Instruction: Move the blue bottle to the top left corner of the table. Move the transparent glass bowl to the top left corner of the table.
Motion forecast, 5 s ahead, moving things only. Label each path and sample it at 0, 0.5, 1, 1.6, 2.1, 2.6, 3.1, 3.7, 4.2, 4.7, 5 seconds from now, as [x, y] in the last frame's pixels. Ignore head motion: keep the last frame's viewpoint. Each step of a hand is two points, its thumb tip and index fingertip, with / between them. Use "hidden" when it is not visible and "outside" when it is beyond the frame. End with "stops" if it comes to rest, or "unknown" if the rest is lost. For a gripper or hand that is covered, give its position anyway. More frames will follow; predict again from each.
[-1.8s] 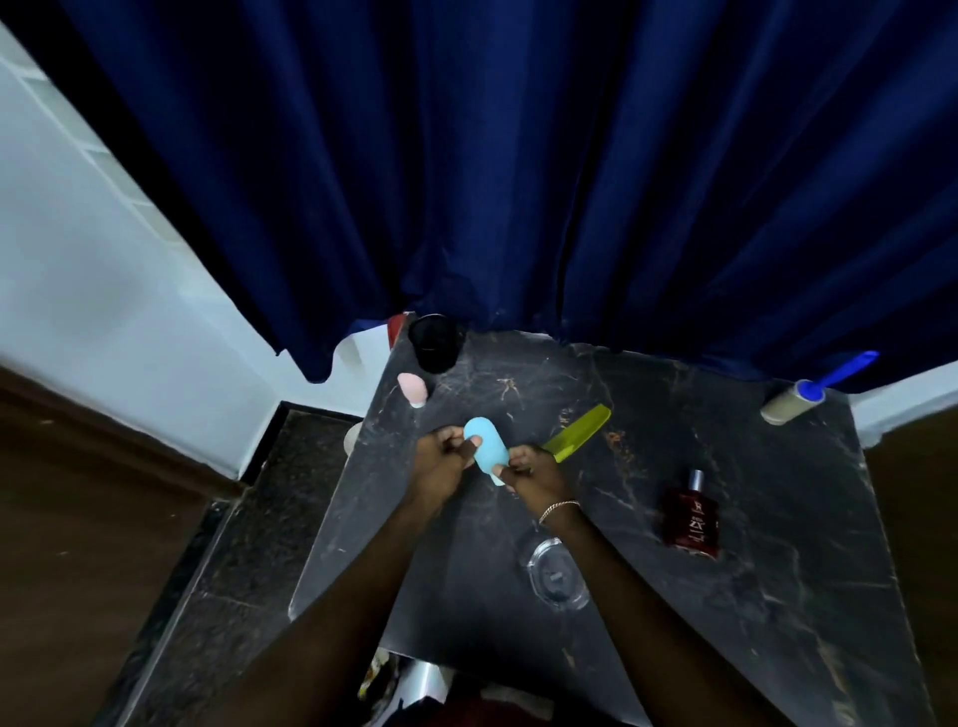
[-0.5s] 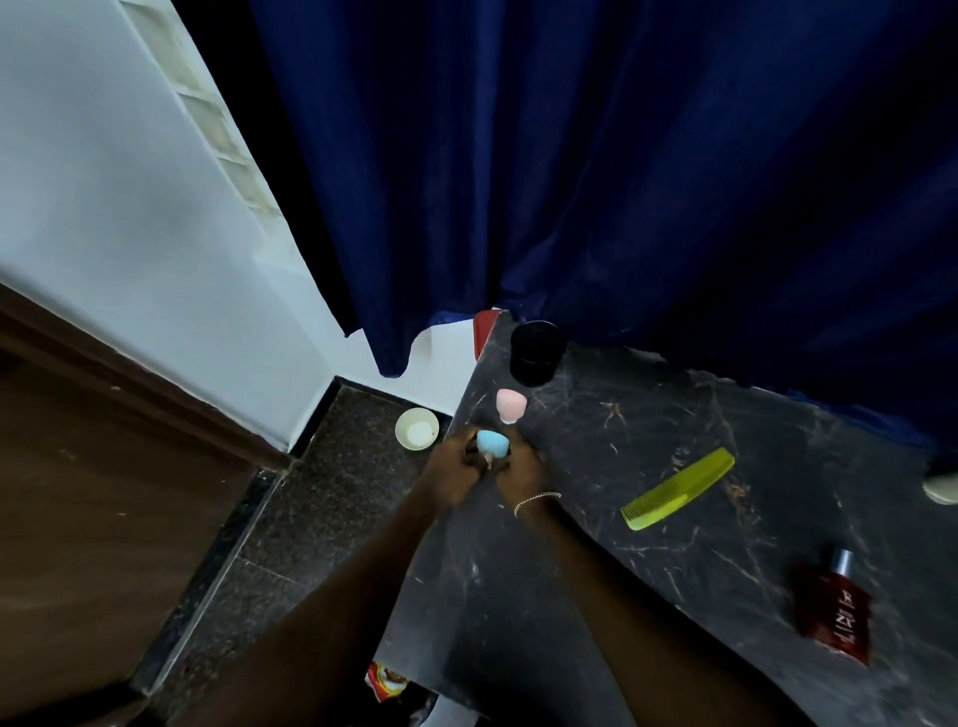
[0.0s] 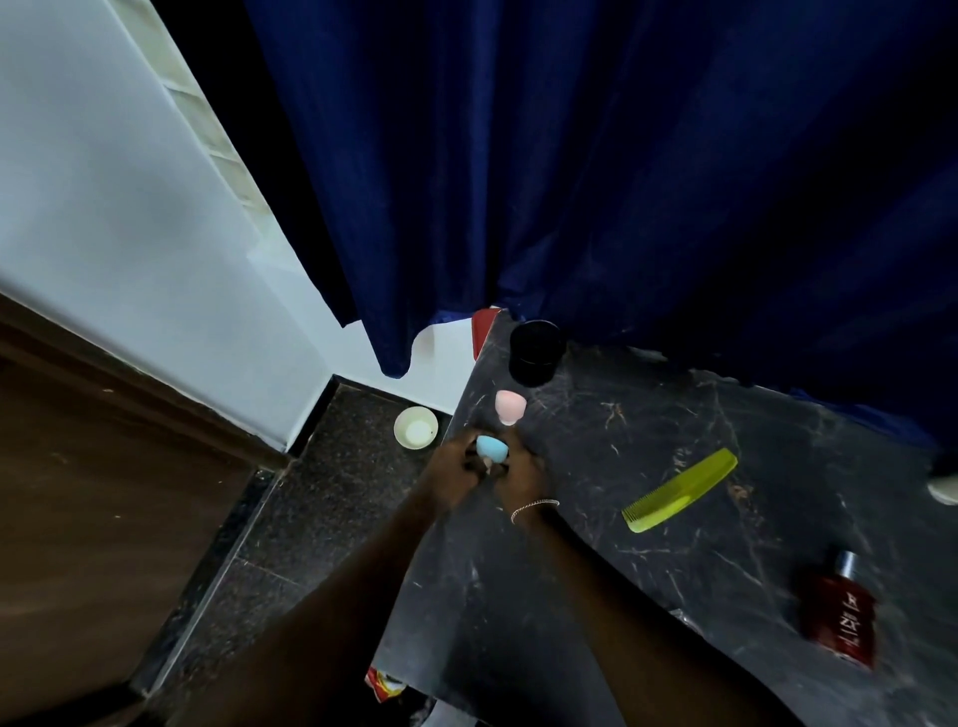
transparent glass bowl: [689, 667] [689, 667] [689, 667] [689, 667] [689, 667] [689, 667] [697, 667] [658, 561] [616, 451] [611, 408] [609, 402]
left hand: [489, 461]/[488, 440] [485, 464]/[488, 442] [476, 475]/[472, 427] [511, 541]/[476, 480] [639, 600]/[619, 522] [681, 637]/[665, 571] [653, 635]/[647, 611] [626, 542]/[620, 540] [598, 440]/[594, 433] [594, 398]/[590, 394] [593, 392]/[587, 392]
right hand: [489, 463]/[496, 429] [485, 463]/[493, 437] [492, 476]/[502, 437] [559, 535]/[588, 486] [682, 599]/[710, 557] [738, 653]/[745, 618] [727, 672]/[723, 659] [684, 565]/[684, 555] [641, 451]/[642, 443] [636, 407]/[636, 402] [633, 402]/[634, 398]

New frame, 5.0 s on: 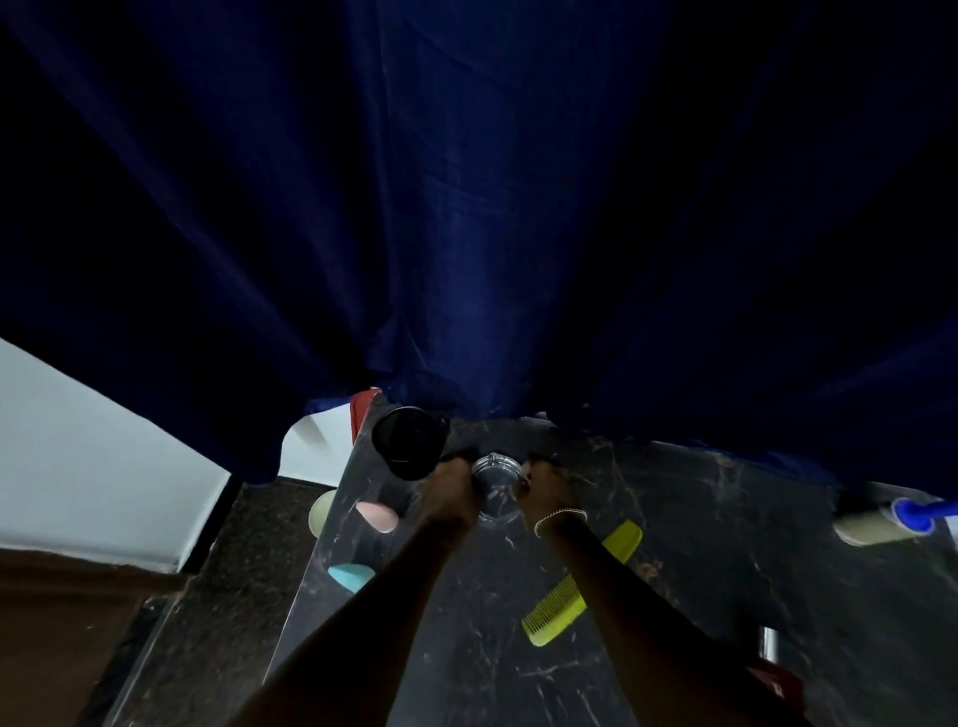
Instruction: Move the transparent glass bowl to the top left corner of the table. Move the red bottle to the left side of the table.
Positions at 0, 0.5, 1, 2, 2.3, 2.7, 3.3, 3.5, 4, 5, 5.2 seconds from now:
red perfume bottle: [775, 679] [775, 679] [775, 679] [761, 700] [756, 706] [682, 666] [528, 609] [492, 587] [454, 574] stops
left hand: [475, 480]/[471, 480] [470, 482]/[455, 485] [556, 643]/[548, 625] [780, 708]/[762, 696] [770, 719]/[756, 700] [679, 683]/[671, 664] [503, 630]/[506, 605] [470, 609]/[467, 582] [430, 596]/[426, 572] [437, 610]/[416, 571] [453, 638]/[432, 648]
right hand: [522, 484]/[524, 478] [529, 489]/[530, 483] [607, 679]/[605, 638] outside/[802, 704] outside/[804, 715] [724, 709]/[726, 690] [540, 637]/[545, 607] [507, 617]/[508, 590] [462, 607]/[473, 573] [467, 615]/[481, 560] [492, 626]/[506, 569]

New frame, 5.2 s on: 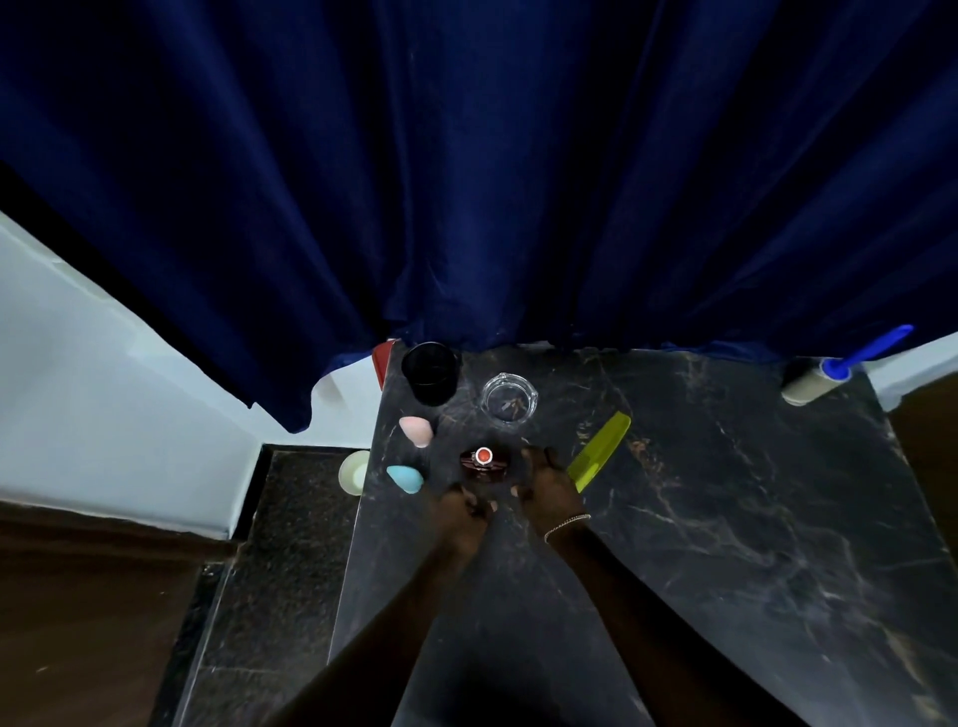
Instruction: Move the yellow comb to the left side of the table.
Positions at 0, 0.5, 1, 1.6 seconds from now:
yellow comb: [594, 456] [589, 460] [583, 460] [566, 443]
left hand: [493, 504]/[479, 509] [567, 504]/[557, 490] [578, 490]/[567, 471] [565, 475]/[557, 451]
right hand: [522, 490]/[526, 450] [590, 479]/[610, 461] [582, 467]/[597, 445] [560, 450]/[576, 425]

